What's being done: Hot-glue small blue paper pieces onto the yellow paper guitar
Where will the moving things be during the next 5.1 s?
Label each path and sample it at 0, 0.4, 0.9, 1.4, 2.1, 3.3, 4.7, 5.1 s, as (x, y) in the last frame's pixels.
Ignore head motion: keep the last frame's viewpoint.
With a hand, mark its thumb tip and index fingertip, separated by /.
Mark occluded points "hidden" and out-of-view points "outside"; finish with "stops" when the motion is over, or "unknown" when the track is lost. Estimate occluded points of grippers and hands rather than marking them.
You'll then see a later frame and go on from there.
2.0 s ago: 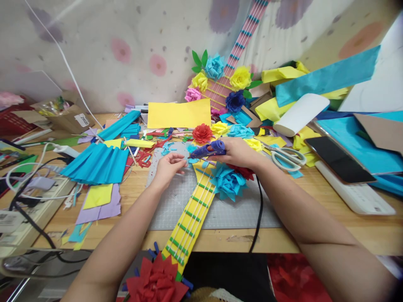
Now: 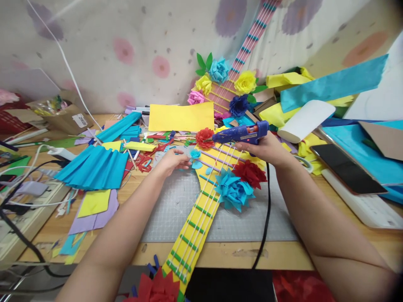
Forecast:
blue hot glue gun: (242, 133) (241, 135) (243, 133) (243, 132) (244, 132) (238, 137) (219, 153) (219, 152)
small blue paper piece: hidden hidden hidden hidden (179, 155) (186, 159) (194, 165) (194, 165)
left hand: (190, 159)/(183, 152) (189, 155)/(188, 155) (188, 153)/(189, 153) (186, 151)/(185, 151) (181, 158)/(178, 153) (190, 160)/(183, 152) (198, 164)/(191, 166) (197, 164)/(191, 167)
right hand: (233, 147)/(235, 143) (232, 148)/(232, 143) (235, 145)/(232, 139) (235, 145)/(234, 140) (238, 144)/(235, 138) (232, 148)/(230, 143) (218, 162)/(219, 157) (217, 162)/(219, 157)

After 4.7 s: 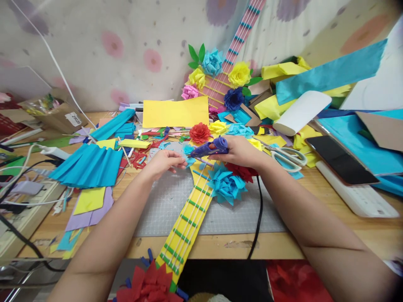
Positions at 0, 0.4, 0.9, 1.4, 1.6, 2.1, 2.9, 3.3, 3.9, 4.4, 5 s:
blue hot glue gun: (211, 148) (211, 148) (211, 149) (212, 149) (221, 139) (238, 125) (235, 128) (236, 127) (237, 126) (236, 127) (233, 130)
small blue paper piece: (186, 161) (187, 161) (186, 161) (186, 159) (183, 156) (178, 153) (184, 152) (184, 150) hidden hidden hidden
left hand: (190, 160)/(184, 162) (190, 160)/(184, 163) (190, 160)/(183, 163) (188, 158)/(183, 160) (185, 155)/(180, 157) (180, 153)/(175, 156) (187, 153)/(183, 156) (187, 147)/(185, 154) (178, 138)/(182, 149) (178, 135)/(181, 147) (177, 159)/(175, 158)
right hand: (209, 157)/(212, 152) (209, 157)/(212, 153) (209, 158)/(214, 154) (210, 158)/(215, 154) (217, 149)/(218, 145) (230, 138)/(228, 132) (227, 140)/(226, 132) (228, 139)/(227, 133) (228, 139)/(227, 132) (229, 139)/(228, 131) (226, 142)/(225, 135)

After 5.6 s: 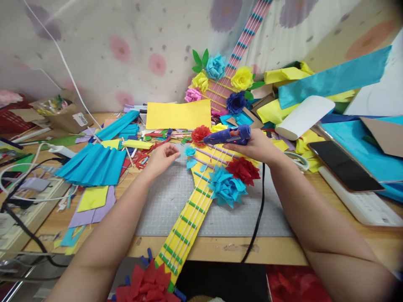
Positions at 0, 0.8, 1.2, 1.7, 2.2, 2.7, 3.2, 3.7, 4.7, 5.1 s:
blue hot glue gun: (229, 136) (213, 150) (213, 150) (212, 150) (213, 150) (230, 136) (233, 134) (235, 132) (237, 131) (234, 134)
small blue paper piece: (179, 154) (187, 159) (187, 159) (188, 160) (188, 159) (178, 151) (182, 148) (185, 150) (185, 152) hidden
left hand: (181, 155)/(177, 153) (189, 159)/(180, 150) (190, 160)/(180, 152) (190, 161)/(181, 152) (190, 160)/(181, 151) (181, 152)/(172, 145) (182, 152)/(176, 141) (186, 152)/(182, 141) (186, 134)/(186, 142) (178, 150)/(173, 144)
right hand: (223, 148)/(224, 143) (211, 159)/(216, 157) (211, 158)/(215, 156) (211, 159)/(215, 156) (212, 160)/(216, 156) (224, 146)/(226, 141) (226, 144)/(227, 139) stops

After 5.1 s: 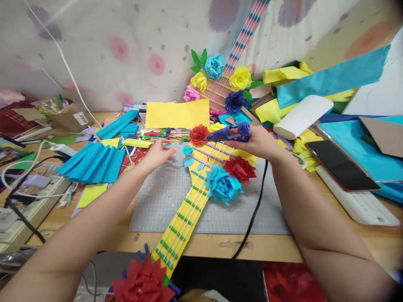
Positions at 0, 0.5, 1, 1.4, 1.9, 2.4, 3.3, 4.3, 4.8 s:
blue hot glue gun: (230, 133) (234, 131) (238, 127) (242, 124) (234, 129) (227, 133) (228, 133) hidden hidden
yellow paper guitar with flowers: (195, 199) (195, 199) (208, 198) stops
small blue paper piece: hidden hidden hidden hidden hidden (181, 163) (186, 167) (191, 162) (191, 162)
left hand: (176, 148)/(171, 143) (188, 167)/(184, 173) (203, 171)/(199, 183) (185, 162)/(182, 161) (184, 162)/(179, 160) (179, 163)/(177, 164) (185, 168)/(182, 170) (194, 163)/(187, 163) (195, 164)/(188, 163)

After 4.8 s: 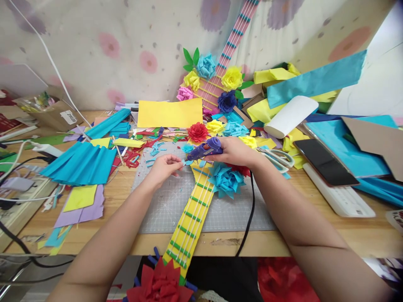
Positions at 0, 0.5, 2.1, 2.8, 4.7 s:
small blue paper piece: (184, 162) (185, 161) (187, 156) (187, 154) hidden
left hand: (187, 163)/(181, 163) (189, 164)/(182, 164) (188, 156)/(186, 157) (186, 154)/(185, 154) unknown

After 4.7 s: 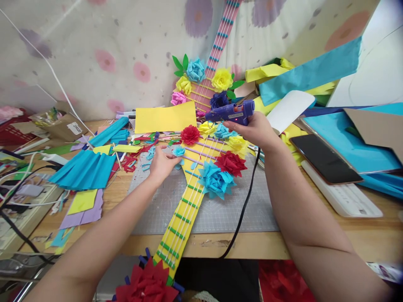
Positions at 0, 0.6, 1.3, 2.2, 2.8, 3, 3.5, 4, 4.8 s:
blue hot glue gun: (230, 112) (230, 112) (231, 112) (223, 126) (217, 132) (218, 131) (217, 131) stops
right hand: (222, 125)/(230, 129) (222, 124)/(228, 127) (223, 124)/(228, 127) (218, 138)/(219, 128) (212, 143)/(218, 142) (212, 143)/(219, 143) (211, 143)/(216, 141) (209, 144)/(216, 143) (208, 142)/(210, 133)

